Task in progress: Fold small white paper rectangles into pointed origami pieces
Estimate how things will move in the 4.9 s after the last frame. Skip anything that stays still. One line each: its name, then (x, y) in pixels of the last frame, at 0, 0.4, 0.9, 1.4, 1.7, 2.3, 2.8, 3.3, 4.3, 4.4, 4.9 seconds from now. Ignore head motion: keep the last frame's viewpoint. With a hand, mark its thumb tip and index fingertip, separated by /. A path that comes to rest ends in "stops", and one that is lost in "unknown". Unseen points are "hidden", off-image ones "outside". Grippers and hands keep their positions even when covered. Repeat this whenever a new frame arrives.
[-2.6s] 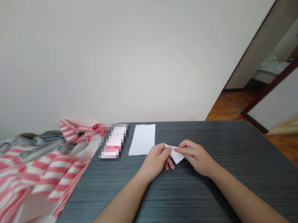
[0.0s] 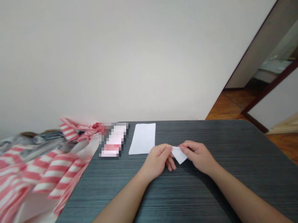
left hand: (174, 147)/(174, 156) (174, 147)/(174, 156) (174, 147)/(174, 158) (176, 151)/(177, 156) (175, 151)/(177, 156) (174, 151)/(175, 155) (175, 150)/(175, 154) (175, 152)/(176, 159) (170, 145)/(170, 152) stops
right hand: (181, 148)/(178, 153) (180, 149)/(179, 154) (180, 150)/(181, 155) (179, 152)/(180, 157) (179, 152)/(180, 157) (180, 151)/(180, 156) (181, 150)/(182, 156) (179, 152)/(179, 157) (183, 147)/(184, 154) stops

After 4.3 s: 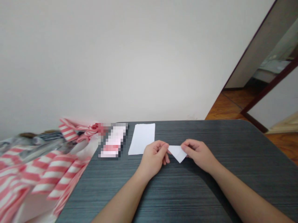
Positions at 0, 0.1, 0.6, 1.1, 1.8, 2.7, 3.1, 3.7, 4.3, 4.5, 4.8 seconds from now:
left hand: (169, 144)/(169, 151) (169, 144)/(169, 151) (170, 145)/(170, 151) (172, 146)/(173, 152) (173, 149)/(176, 146) (171, 147)/(175, 145) (171, 147)/(174, 142) (174, 150)/(174, 153) (175, 152)/(174, 156) (174, 151)/(172, 156) (176, 153)/(174, 159)
right hand: (182, 147)/(183, 153) (182, 146)/(184, 153) (182, 147)/(185, 154) (181, 148)/(183, 155) (179, 149)/(177, 152) (177, 151)/(172, 148) (177, 152)/(173, 148) (179, 151)/(179, 154) (179, 149)/(181, 154) (178, 151)/(180, 154) (177, 153)/(180, 157)

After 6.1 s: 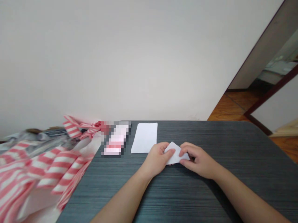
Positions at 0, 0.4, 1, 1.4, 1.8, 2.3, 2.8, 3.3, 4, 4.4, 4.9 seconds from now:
folded white origami paper: (176, 153) (175, 154) (177, 152) (179, 153) (178, 153) (178, 153) (179, 152) (180, 152) (179, 152) (178, 151) (179, 148)
left hand: (175, 150)/(176, 154) (176, 153)/(176, 155) (181, 158)/(180, 150) (177, 153)/(179, 151) (177, 153)/(178, 151) (179, 156)/(177, 150) (180, 154)/(177, 147) (178, 153)/(177, 161) (177, 152)/(176, 160) (178, 151)/(176, 159) (174, 148)/(172, 156)
right hand: (181, 162)/(180, 160) (182, 157)/(182, 161) (183, 149)/(183, 152) (183, 149)/(183, 150) (181, 154)/(182, 155) (179, 156)/(181, 157) (182, 154)/(185, 159) (181, 155)/(180, 157) (182, 153)/(187, 159) (183, 152)/(188, 160) (184, 150)/(190, 158)

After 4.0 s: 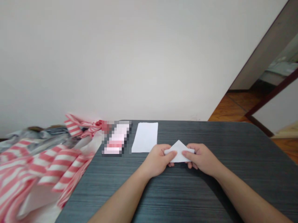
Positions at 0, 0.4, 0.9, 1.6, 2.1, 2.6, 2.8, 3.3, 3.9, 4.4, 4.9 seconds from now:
folded white origami paper: (179, 152) (179, 151) (180, 148) (179, 147) (179, 146) (177, 149) (176, 150) (181, 139) (173, 144) (177, 151) (175, 149)
left hand: (178, 152)/(177, 160) (178, 151)/(176, 159) (175, 148)/(172, 156) (173, 146)/(171, 155) (171, 144)/(169, 152) (175, 148)/(173, 143) (175, 149)/(173, 148) (170, 143)/(168, 141) (174, 147)/(176, 144) (175, 149)/(176, 146) (173, 146)/(173, 144)
right hand: (182, 153)/(187, 159) (183, 152)/(188, 160) (185, 150)/(190, 159) (185, 148)/(189, 155) (186, 147)/(190, 155) (184, 151)/(188, 158) (183, 152)/(187, 159) (190, 141)/(186, 145) (181, 155)/(176, 149) (186, 148)/(182, 141) (185, 159)/(181, 152)

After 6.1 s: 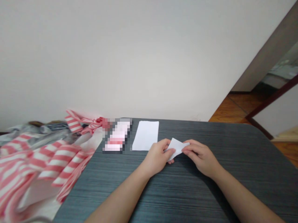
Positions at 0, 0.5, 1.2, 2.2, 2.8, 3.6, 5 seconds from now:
left hand: (176, 151)/(177, 148) (178, 152)/(178, 152) (177, 153)/(179, 153) (178, 154)/(180, 155) (180, 154)/(179, 155) (179, 156)/(180, 156) (180, 157)/(182, 160)
right hand: (186, 151)/(182, 155) (184, 155)/(182, 157) (185, 149)/(185, 154) (187, 145)/(189, 154) (185, 150)/(186, 156) (183, 150)/(185, 157) (184, 149)/(188, 157)

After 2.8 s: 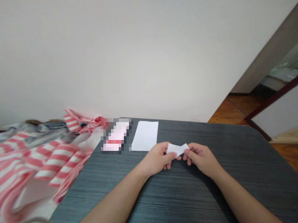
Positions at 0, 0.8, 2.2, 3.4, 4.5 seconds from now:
folded white origami paper: (177, 150) (177, 150) (180, 148) (183, 145) (179, 149)
left hand: (179, 155)/(178, 156) (178, 157)/(179, 157) (179, 158)/(181, 160) (178, 154)/(177, 161) (180, 157)/(180, 164)

